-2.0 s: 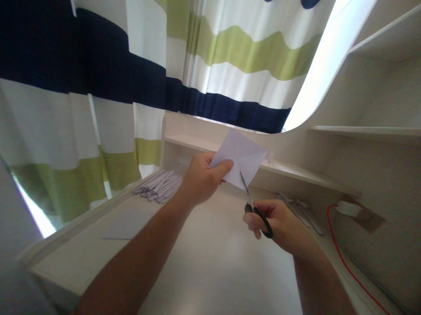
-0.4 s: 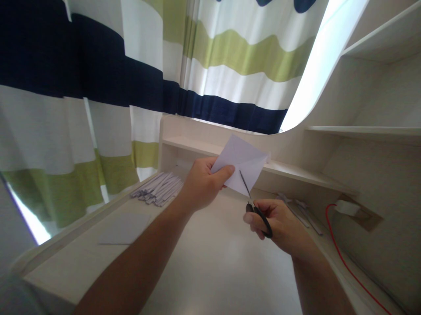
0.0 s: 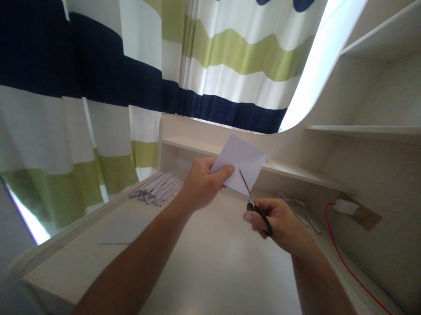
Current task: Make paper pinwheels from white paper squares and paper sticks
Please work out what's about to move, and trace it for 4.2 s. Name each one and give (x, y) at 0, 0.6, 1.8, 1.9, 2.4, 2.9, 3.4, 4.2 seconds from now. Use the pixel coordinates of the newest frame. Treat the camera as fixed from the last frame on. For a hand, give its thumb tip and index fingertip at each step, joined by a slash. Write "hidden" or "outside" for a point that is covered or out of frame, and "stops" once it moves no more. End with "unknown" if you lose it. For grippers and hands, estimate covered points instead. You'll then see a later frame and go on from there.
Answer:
creased white paper square: (239, 164) (240, 165) (236, 161) (229, 158) (254, 206) (258, 193) (259, 182) (255, 170)
black-handled scissors: (253, 204) (254, 204) (257, 208) (270, 212) (281, 188) (293, 184) (297, 183) (297, 181)
left hand: (236, 167)/(229, 179) (237, 168)/(230, 181) (233, 165)/(226, 177) (228, 161)/(222, 172) (244, 207)/(244, 210) (257, 203)/(253, 189) (256, 196)/(250, 193) (255, 184)/(247, 186)
right hand: (239, 214)/(254, 227) (240, 213)/(255, 226) (246, 223)/(262, 230) (257, 221)/(273, 231) (254, 203)/(261, 199) (263, 190)/(268, 190) (266, 188)/(269, 187) (274, 186)/(273, 194)

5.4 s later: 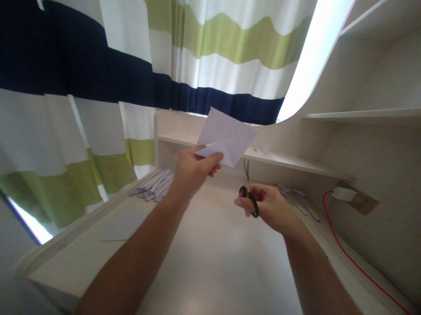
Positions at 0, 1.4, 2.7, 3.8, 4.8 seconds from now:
creased white paper square: (225, 138) (231, 144) (228, 145) (226, 146) (236, 151)
black-handled scissors: (249, 190) (239, 192) (239, 190) (241, 192) (245, 188)
left hand: (224, 154)/(220, 160) (227, 156)/(223, 167) (227, 159)/(219, 179) (227, 158)/(219, 176) (234, 166)/(224, 183)

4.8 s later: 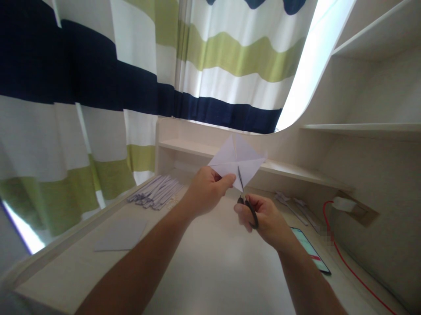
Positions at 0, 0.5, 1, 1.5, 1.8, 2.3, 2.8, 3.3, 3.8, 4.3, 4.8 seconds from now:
creased white paper square: (237, 161) (237, 160) (237, 160) (238, 160) (238, 160) (238, 160) (238, 160) (232, 156) (231, 162) (229, 201) (214, 225)
black-handled scissors: (245, 199) (245, 199) (246, 198) (247, 198) (247, 198) (246, 198) (246, 198) (247, 201) (252, 231) (246, 259) (234, 268)
left hand: (234, 176)/(225, 193) (234, 176)/(225, 193) (235, 176)/(226, 193) (235, 176)/(226, 192) (235, 176)/(226, 193) (234, 175)/(226, 193) (235, 176)/(225, 193) (230, 170)/(219, 188) (230, 176)/(221, 189) (231, 219)/(216, 237) (215, 247)/(201, 277)
right hand: (229, 208)/(241, 214) (230, 208)/(243, 215) (231, 208)/(245, 216) (230, 207)/(246, 214) (231, 208)/(244, 214) (231, 208)/(246, 216) (230, 209)/(246, 215) (232, 210)/(247, 218) (239, 234)/(252, 242) (246, 268)/(247, 265) (240, 276)/(247, 272)

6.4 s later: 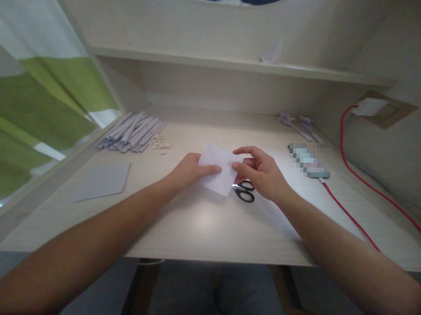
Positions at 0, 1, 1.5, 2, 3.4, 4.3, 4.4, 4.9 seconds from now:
creased white paper square: (220, 170) (214, 159) (216, 167) (215, 165) (215, 164) stops
left hand: (223, 170)/(218, 170) (218, 160)/(218, 160) (223, 170)/(220, 165) (221, 166)/(218, 163) (223, 164)/(218, 160) (223, 164)/(218, 161) stops
right hand: (234, 166)/(234, 156) (233, 183)/(232, 181) (233, 182)/(237, 181) (235, 180)/(238, 179) (237, 178)/(238, 176) (236, 179)/(240, 176) (236, 179)/(240, 176) (235, 178)/(242, 172)

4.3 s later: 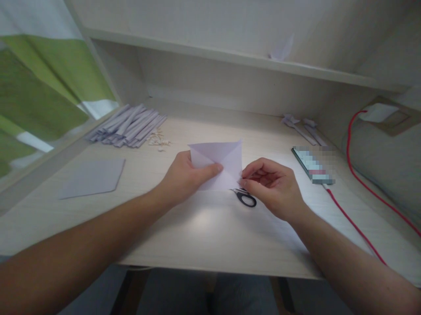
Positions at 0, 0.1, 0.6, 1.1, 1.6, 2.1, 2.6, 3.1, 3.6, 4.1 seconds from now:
creased white paper square: (217, 165) (217, 165) (218, 162) (212, 156) (206, 148) (201, 141) (203, 143) (204, 145) (203, 146) (204, 148)
black-handled scissors: (239, 192) (239, 192) (239, 192) (239, 192) (241, 188) (254, 182) (255, 186) stops
left hand: (226, 166)/(220, 162) (225, 167)/(219, 163) (226, 165)/(220, 164) (220, 158)/(215, 155) (214, 146)/(209, 145) (209, 138)/(204, 135) (211, 139)/(209, 134) (213, 141)/(211, 129) (212, 141)/(211, 130) (213, 144)/(211, 137)
right hand: (239, 183)/(244, 180) (239, 183)/(244, 180) (239, 181)/(246, 175) (242, 181)/(247, 180) (255, 195)/(255, 198) (253, 189)/(259, 196) (243, 205)/(257, 202) (243, 206)/(258, 205) (242, 206)/(258, 205) (243, 206)/(261, 204)

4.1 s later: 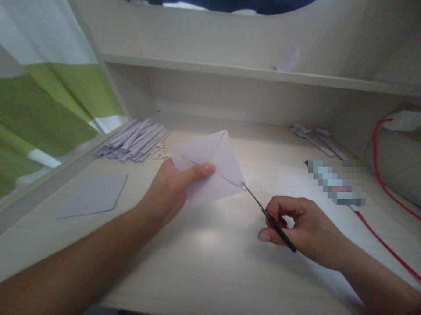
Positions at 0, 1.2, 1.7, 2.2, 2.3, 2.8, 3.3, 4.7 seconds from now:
creased white paper square: (209, 167) (209, 166) (209, 167) (208, 166) (208, 166) (207, 165) (225, 192) (231, 220)
black-handled scissors: (267, 215) (267, 216) (268, 216) (267, 214) (268, 214) (266, 214) (270, 181) (257, 192)
left hand: (219, 163)/(216, 154) (219, 164)/(215, 155) (218, 163)/(215, 155) (218, 163)/(215, 154) (218, 163)/(215, 153) (216, 162)/(213, 152) (232, 189)/(230, 184) (233, 217)/(225, 219)
right hand: (254, 235)/(277, 233) (253, 235)/(276, 233) (254, 235)/(279, 233) (255, 235)/(280, 231) (254, 234)/(280, 230) (254, 234)/(276, 228) (249, 196)/(252, 196) (242, 204)/(259, 207)

